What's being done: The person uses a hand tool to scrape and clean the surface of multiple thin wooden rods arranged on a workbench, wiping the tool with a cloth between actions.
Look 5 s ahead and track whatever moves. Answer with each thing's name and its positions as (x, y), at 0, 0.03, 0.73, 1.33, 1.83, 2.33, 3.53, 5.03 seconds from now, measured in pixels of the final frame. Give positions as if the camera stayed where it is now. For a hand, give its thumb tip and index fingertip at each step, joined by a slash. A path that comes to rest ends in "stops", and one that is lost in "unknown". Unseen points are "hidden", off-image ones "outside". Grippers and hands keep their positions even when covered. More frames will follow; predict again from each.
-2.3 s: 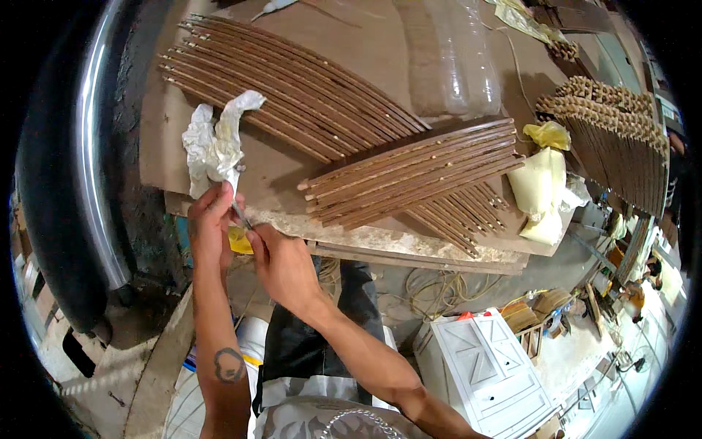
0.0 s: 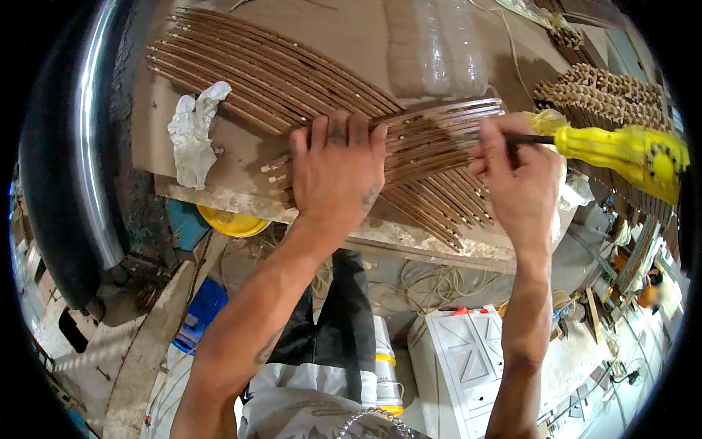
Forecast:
yellow-handled screwdriver: (576, 143) (583, 144) (536, 204) (248, 251) (268, 225) (252, 252) (511, 282) (539, 249)
crumpled white cloth: (194, 135) (194, 135) (194, 135) (215, 133) (213, 136) (195, 142) (172, 127) (172, 127)
left hand: (377, 130)/(358, 123) (379, 130)/(359, 123) (373, 131)/(360, 112) (180, 187)/(192, 175) (185, 190)/(192, 186) (185, 187)/(201, 188) (356, 202)/(352, 122) (368, 203)/(337, 128)
right hand: (488, 127)/(489, 137) (496, 125)/(496, 136) (534, 179)/(502, 177) (202, 208)/(204, 194) (214, 189)/(216, 188) (202, 211)/(200, 203) (455, 188)/(455, 188) (467, 158)/(458, 169)

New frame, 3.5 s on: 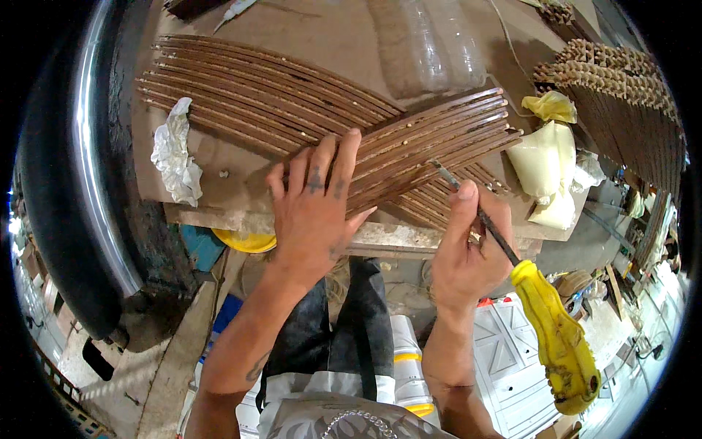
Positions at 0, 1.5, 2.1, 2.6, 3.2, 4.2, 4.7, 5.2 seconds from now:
yellow-handled screwdriver: (529, 281) (555, 246) (554, 227) (474, 266) (550, 275) (290, 256) (284, 222) (341, 329)
crumpled white cloth: (175, 157) (175, 157) (175, 157) (175, 157) (175, 157) (175, 157) (190, 151) (163, 156)
bundle of short wooden slats: (406, 156) (402, 154) (401, 158) (396, 158) stops
left hand: (366, 211)/(352, 133) (378, 212)/(338, 140) (380, 213)/(347, 142) (384, 215)/(352, 145) (382, 219)/(332, 132) (185, 180)/(178, 176) (192, 193)/(199, 188) (160, 190)/(170, 189)
right hand: (464, 190)/(465, 189) (473, 159)/(466, 170) (447, 142)/(458, 162) (409, 145)/(425, 162) (465, 193)/(444, 195) (232, 206)/(231, 189) (225, 193)/(225, 190) (242, 275)/(231, 268)

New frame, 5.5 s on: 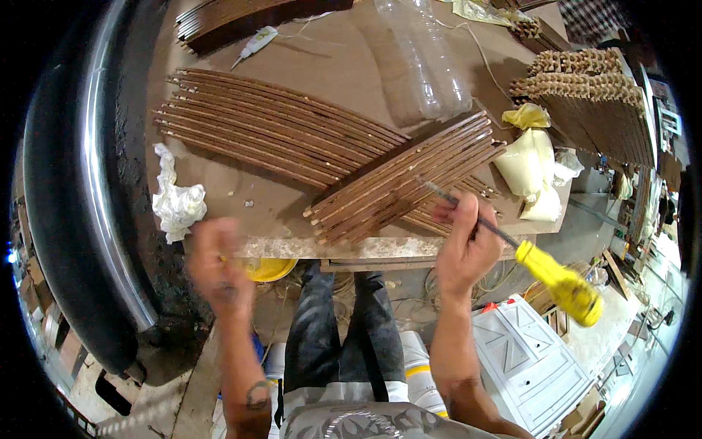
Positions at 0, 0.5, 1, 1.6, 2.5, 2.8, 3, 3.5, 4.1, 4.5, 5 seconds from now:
yellow-handled screwdriver: (529, 255) (525, 168) (553, 156) (571, 174) (476, 90) (495, 101) (552, 128) (559, 183) (541, 156) (523, 184) (571, 205)
left hand: (231, 233)/(232, 226) (401, 214)/(377, 155) (399, 215)/(377, 158) (397, 215)/(376, 158) (399, 217)/(379, 157) (402, 220)/(383, 158) (407, 220)/(385, 158) (408, 216)/(372, 158) (404, 216)/(375, 161) (405, 219)/(376, 161) (416, 219)/(372, 155)
right hand: (467, 199)/(453, 195) (439, 156)/(438, 172) (474, 140)/(464, 155) (502, 141)/(483, 151) (413, 128)/(432, 135) (408, 136)/(423, 145) (477, 129)/(461, 142) (485, 148)/(468, 153) (454, 139)/(453, 151) (434, 148)/(441, 159) (527, 173)/(497, 169)

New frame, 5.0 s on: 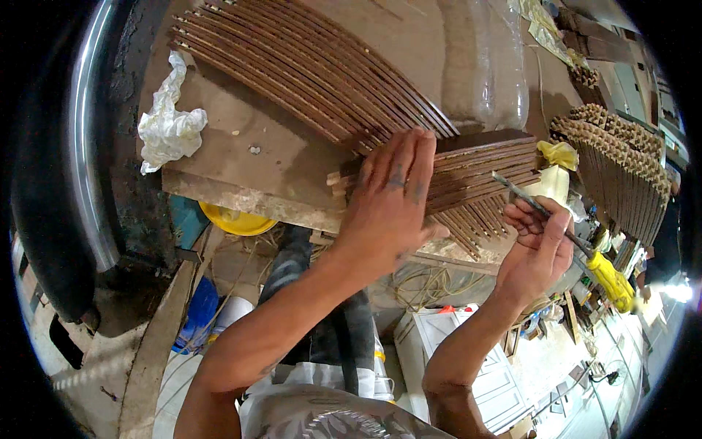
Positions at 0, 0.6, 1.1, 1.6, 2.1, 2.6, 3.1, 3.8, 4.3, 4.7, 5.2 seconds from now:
yellow-handled screwdriver: (592, 259) (398, 310) (229, 204) (237, 229) (272, 215) (272, 315) (409, 318) (441, 324) (445, 327) (520, 313) (522, 236)
crumpled white cloth: (171, 125) (171, 125) (179, 122) (171, 137) (197, 134) (171, 146) (184, 144) stops
bundle of short wooden slats: (441, 173) (441, 173) (441, 173) (441, 173) (441, 173) (441, 173) (466, 168) outside outside outside outside
left hand: (442, 219)/(425, 139) (176, 191)/(190, 221) (149, 174)/(159, 160) (135, 177)/(165, 164) (167, 167)/(188, 153) (154, 142)/(167, 145) (425, 220)/(428, 146) outside outside (339, 41)/(322, 9) (347, 43)/(327, 16)
right hand: (566, 215)/(537, 198) (298, 252)/(287, 230) (181, 173)/(181, 162) (183, 195)/(180, 185) (208, 181)/(201, 177) (218, 268)/(212, 254) (379, 298)/(373, 295) (424, 308)/(414, 315) (426, 309)/(418, 309) (492, 274)/(484, 263) (473, 189)/(469, 178)

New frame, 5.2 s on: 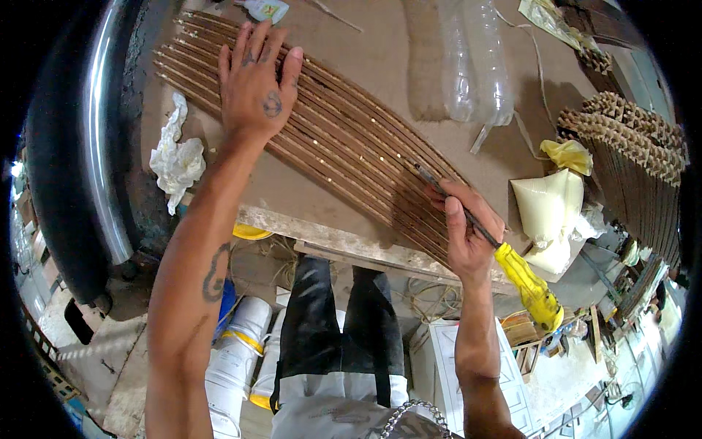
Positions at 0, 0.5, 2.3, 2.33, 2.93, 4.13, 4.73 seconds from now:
yellow-handled screwdriver: (508, 257) (486, 269) (514, 228) (513, 235) (306, 248) (247, 250) (345, 324)
crumpled white cloth: (177, 158) (177, 158) (177, 158) (177, 158) (177, 158) (180, 153) (164, 151)
left hand: (298, 53)/(281, 28) (299, 52)/(280, 25) (302, 51)/(282, 31) (303, 50)/(282, 30) (176, 204)/(190, 196) (183, 192)/(186, 192) (174, 196)/(177, 195)
right hand: (447, 199)/(443, 186) (435, 199)/(433, 186) (468, 190)/(446, 176) (464, 197)/(441, 182) (239, 225)/(238, 215) (200, 216)/(196, 214) (298, 294)/(296, 285)

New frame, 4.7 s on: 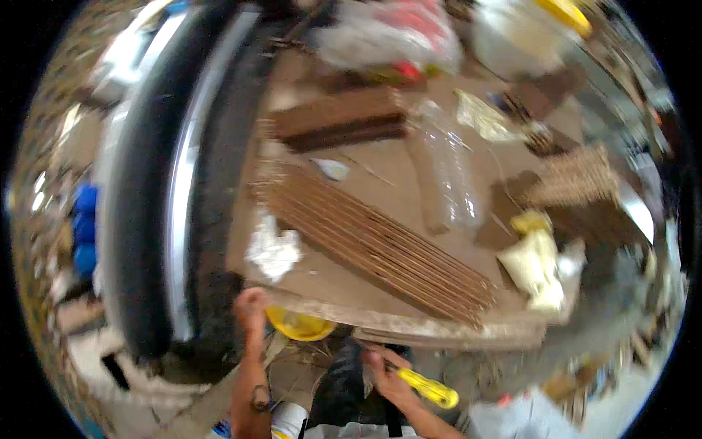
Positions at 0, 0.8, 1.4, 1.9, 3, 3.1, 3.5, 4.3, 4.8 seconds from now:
yellow-handled screwdriver: (409, 376) (474, 318) (473, 326) (473, 333) (413, 347) (387, 351) (399, 306) (377, 278) (377, 278)
dark flat metal blade: hidden hidden hidden hidden hidden hidden hidden (463, 414) (474, 371)
left hand: (266, 291)/(267, 291) (329, 391)/(330, 394) (169, 426)/(183, 429) outside (107, 405)/(110, 406) (105, 403)/(107, 405) unknown
right hand: (376, 358)/(373, 354) (399, 334)/(403, 329) (411, 353)/(418, 351) (408, 323)/(417, 323) (364, 343)/(368, 341) (353, 352)/(361, 350) (418, 328)/(424, 324) (484, 416)/(471, 398) (458, 388)/(469, 370)

